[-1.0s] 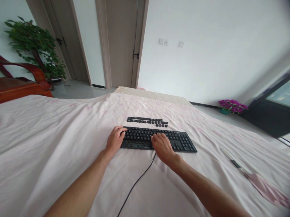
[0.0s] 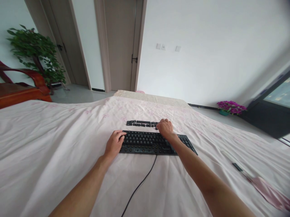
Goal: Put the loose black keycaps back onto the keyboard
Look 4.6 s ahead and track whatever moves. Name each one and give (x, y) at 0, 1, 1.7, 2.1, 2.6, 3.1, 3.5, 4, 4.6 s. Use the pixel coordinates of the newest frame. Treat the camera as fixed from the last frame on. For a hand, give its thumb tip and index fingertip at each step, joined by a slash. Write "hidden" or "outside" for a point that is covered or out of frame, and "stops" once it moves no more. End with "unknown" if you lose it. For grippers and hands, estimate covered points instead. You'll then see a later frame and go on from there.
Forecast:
small black keycap: (156, 128) (154, 130) (158, 143) hidden hidden hidden hidden hidden hidden
right hand: (158, 126)/(158, 128) (155, 130)/(154, 129) (158, 142)/(156, 141) (156, 144)/(154, 143) (157, 142)/(156, 142) (156, 143)/(155, 143) (156, 144)/(155, 145) (160, 148)/(155, 147) (161, 126)/(161, 129)

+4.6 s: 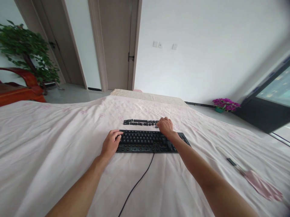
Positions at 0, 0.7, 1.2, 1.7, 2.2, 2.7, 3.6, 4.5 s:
small black keycap: (157, 127) (155, 128) (154, 127) (156, 139) hidden hidden hidden hidden
right hand: (158, 125)/(158, 127) (155, 127)/(154, 127) (155, 127)/(154, 126) (157, 138)/(155, 137) (156, 143)/(154, 142) (157, 142)/(156, 141) (155, 142)/(156, 143) (157, 140)/(155, 140)

